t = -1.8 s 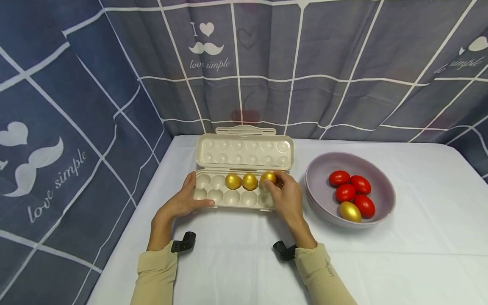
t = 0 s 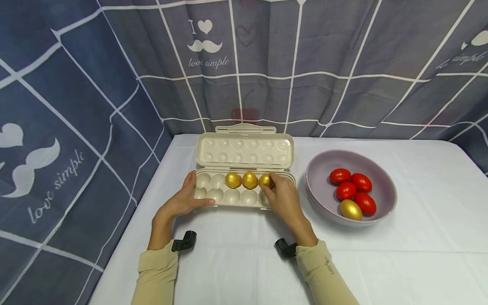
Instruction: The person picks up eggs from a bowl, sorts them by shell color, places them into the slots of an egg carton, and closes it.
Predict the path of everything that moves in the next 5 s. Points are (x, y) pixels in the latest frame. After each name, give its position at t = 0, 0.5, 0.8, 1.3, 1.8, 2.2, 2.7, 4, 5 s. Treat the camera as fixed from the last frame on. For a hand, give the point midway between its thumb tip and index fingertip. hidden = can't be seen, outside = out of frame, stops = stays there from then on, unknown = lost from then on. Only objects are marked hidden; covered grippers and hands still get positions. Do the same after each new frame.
gold egg: (351, 210) (351, 210) (351, 210) (351, 210) (351, 210) (351, 210) (341, 206) (325, 198) (333, 179)
right hand: (263, 182) (267, 178) (281, 173) (307, 175) (331, 180) (342, 192) (335, 192) (320, 198) (331, 177)

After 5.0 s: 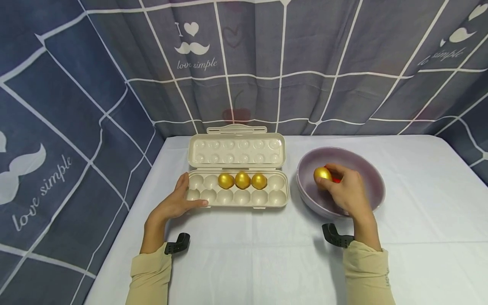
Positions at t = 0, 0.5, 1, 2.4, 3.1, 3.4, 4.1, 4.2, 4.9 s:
gold egg: (323, 176) (311, 170) (291, 173) (274, 179) stops
right hand: (320, 174) (309, 168) (288, 170) (272, 178) (272, 177) (269, 177) (269, 175) stops

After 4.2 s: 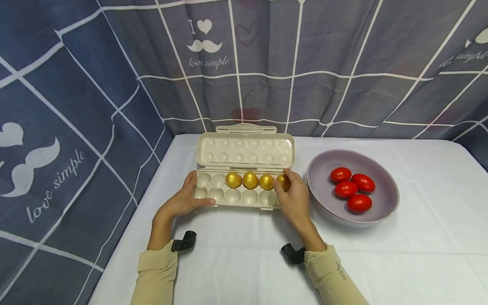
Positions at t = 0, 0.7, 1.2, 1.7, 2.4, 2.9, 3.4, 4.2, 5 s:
red egg: (345, 190) (345, 190) (345, 190) (345, 190) (345, 190) (345, 190) (343, 189) (339, 187) (332, 190)
right hand: (278, 176) (278, 174) (278, 173) (297, 167) (322, 166) (342, 169) (342, 178) (335, 188) (330, 190)

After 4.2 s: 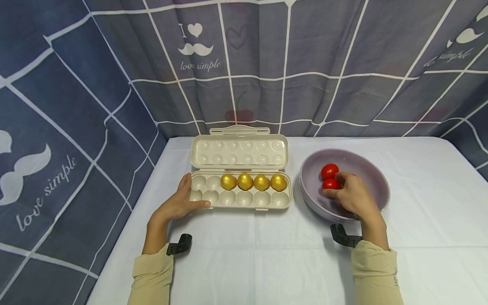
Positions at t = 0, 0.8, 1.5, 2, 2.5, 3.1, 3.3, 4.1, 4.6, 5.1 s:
red egg: (331, 186) (324, 188) (323, 187) (324, 180) (325, 175) (320, 170) (317, 171) (295, 169) (276, 175) (249, 186)
right hand: (328, 187) (323, 189) (323, 187) (325, 181) (324, 175) (319, 170) (316, 171) (294, 171) (275, 177) (246, 189)

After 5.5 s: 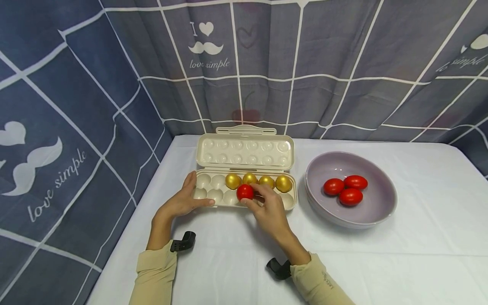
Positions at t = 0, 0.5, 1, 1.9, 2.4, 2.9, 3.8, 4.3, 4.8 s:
red egg: (245, 193) (244, 191) (237, 194) (231, 195) stops
right hand: (242, 195) (242, 193) (233, 196) (227, 197) (227, 197) (227, 198) (237, 184) (249, 176) (264, 171)

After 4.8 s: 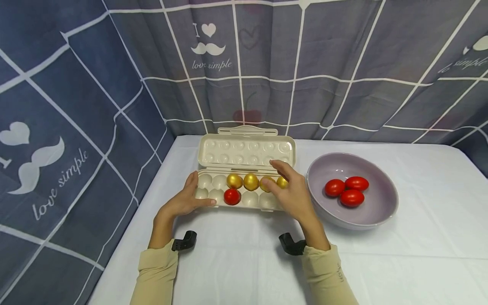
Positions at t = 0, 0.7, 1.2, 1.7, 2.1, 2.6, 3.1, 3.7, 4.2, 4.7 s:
red egg: (335, 187) (335, 187) (335, 187) (335, 187) (335, 187) (335, 187) (338, 186) (328, 184) (319, 185) (319, 188)
right hand: (264, 172) (287, 167) (296, 167) (306, 168) (315, 171) (325, 172) (333, 176) (328, 180) (320, 184) (318, 187)

